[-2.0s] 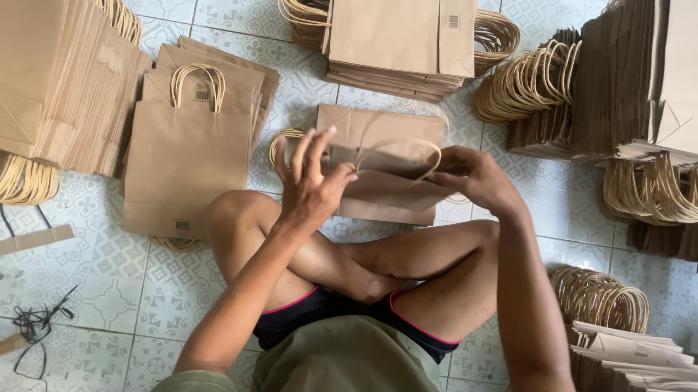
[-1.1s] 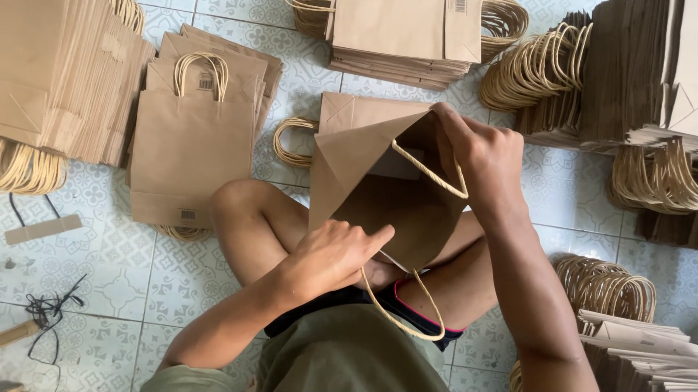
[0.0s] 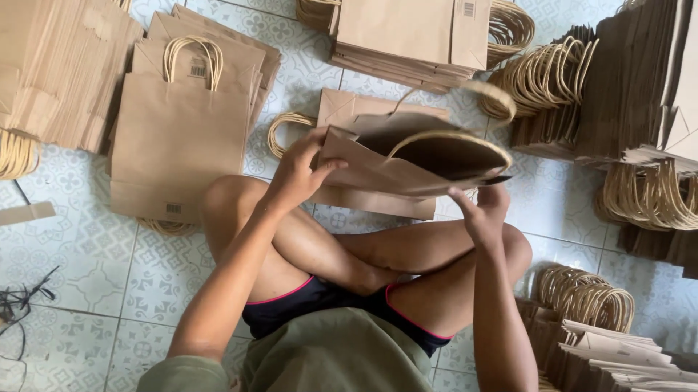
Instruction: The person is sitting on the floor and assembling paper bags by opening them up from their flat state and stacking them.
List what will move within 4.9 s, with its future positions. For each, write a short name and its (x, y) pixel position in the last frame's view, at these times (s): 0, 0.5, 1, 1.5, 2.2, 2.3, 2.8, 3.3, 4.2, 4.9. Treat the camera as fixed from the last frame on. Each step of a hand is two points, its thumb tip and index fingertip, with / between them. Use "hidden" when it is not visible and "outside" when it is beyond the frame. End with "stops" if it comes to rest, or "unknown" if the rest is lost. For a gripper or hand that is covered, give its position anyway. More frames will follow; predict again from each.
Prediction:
brown paper bag with twisted handles: (412, 158) (392, 139) (418, 142) (403, 142) (379, 160) (375, 164) (380, 155) (378, 155) (384, 196) (384, 196)
brown paper bag with twisted handles: (179, 149) (179, 149) (179, 149) (179, 149) (179, 149) (179, 149) (179, 149) (179, 149) (179, 149) (173, 173)
left hand: (350, 164)/(339, 137) (340, 158)/(316, 133) (336, 174)/(336, 148) (326, 150)/(310, 116) (324, 128)/(289, 95) (324, 131)/(290, 98) (332, 148)/(315, 126) (333, 160)/(317, 128) (150, 240)/(159, 236) (135, 242)/(126, 240)
right hand: (442, 194)/(467, 168) (411, 174)/(434, 157) (458, 154)/(462, 149) (470, 158)/(475, 157) (501, 162)/(497, 161) (479, 166)/(498, 161) (431, 181)/(445, 168) (427, 185)/(444, 170) (203, 141)/(195, 102) (221, 141)/(218, 126)

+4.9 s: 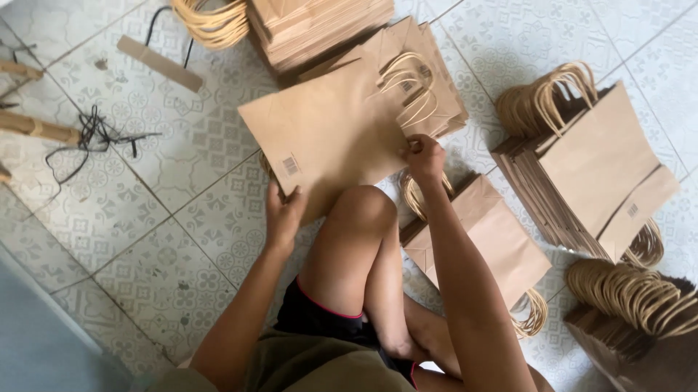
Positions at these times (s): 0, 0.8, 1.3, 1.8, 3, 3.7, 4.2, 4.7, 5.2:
brown paper bag with twisted handles: (327, 136) (570, 252) (532, 223) (536, 227) (531, 231) (530, 235) (534, 248) (539, 270) (537, 294)
left hand: (305, 187)/(287, 173) (518, 272)/(519, 256) (494, 266)/(490, 225) (493, 260)/(494, 218) (498, 259)/(496, 224) (514, 254)/(481, 218) (487, 272)/(487, 222) (466, 258)/(480, 227) (575, 296)/(628, 289)
right hand: (398, 153)/(408, 142) (676, 334)/(680, 318) (540, 308)/(533, 305) (546, 314)/(539, 325) (527, 310)/(546, 308) (545, 312)/(548, 313) (554, 328)/(579, 314) (686, 346)/outside (636, 345)/(647, 346)

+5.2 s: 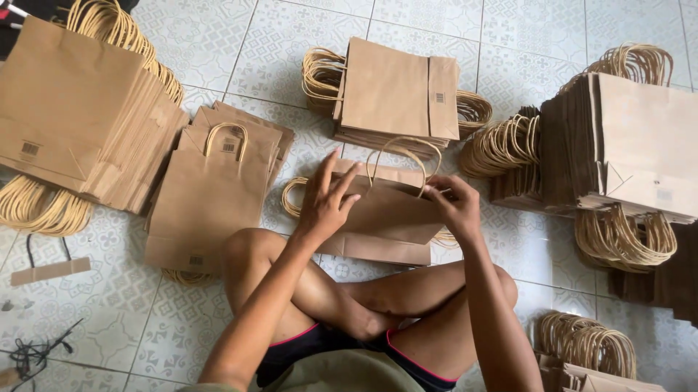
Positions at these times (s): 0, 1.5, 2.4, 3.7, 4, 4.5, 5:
brown paper bag with twisted handles: (387, 209) (399, 299) (396, 307) (392, 220) (396, 227) (415, 202) (376, 218)
left hand: (361, 194)/(363, 164) (381, 340)/(383, 328) (333, 339)/(308, 304) (327, 211)/(332, 200) (322, 217)/(327, 198) (328, 245)/(317, 242) (322, 210)/(300, 181)
right hand: (424, 188)/(430, 182) (467, 264)/(456, 238) (446, 272)/(445, 259) (411, 225)/(411, 226) (427, 236)/(432, 214) (481, 223)/(486, 224) (496, 208)/(495, 204)

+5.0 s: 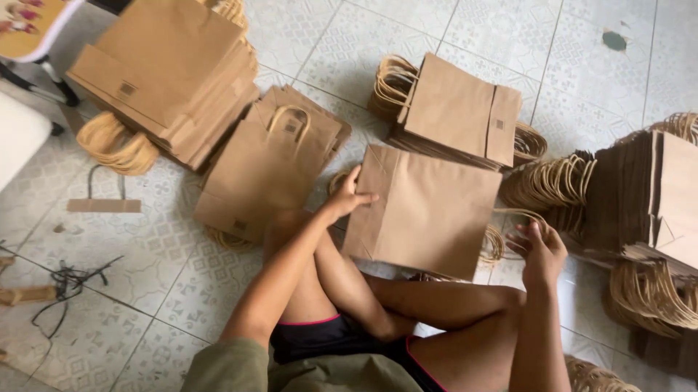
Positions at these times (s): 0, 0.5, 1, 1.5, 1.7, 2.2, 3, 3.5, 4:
brown paper bag with twisted handles: (421, 212) (414, 208) (420, 209) (419, 205) (419, 202) (413, 190) (410, 184) stops
left hand: (372, 195)/(353, 166) (377, 190)/(368, 167) (379, 193)/(371, 183) (377, 193)/(370, 186) (373, 187)/(368, 186) (370, 187)/(369, 186) (370, 187)/(370, 188) (366, 181)/(367, 185) (369, 181)/(370, 187)
right hand: (537, 223)/(536, 221) (488, 225)/(519, 213) (454, 226)/(470, 222) (450, 223)/(474, 212) (456, 221)/(478, 209) (351, 228)/(372, 201) (375, 222)/(367, 203) (368, 227)/(372, 214) (363, 222)/(365, 206)

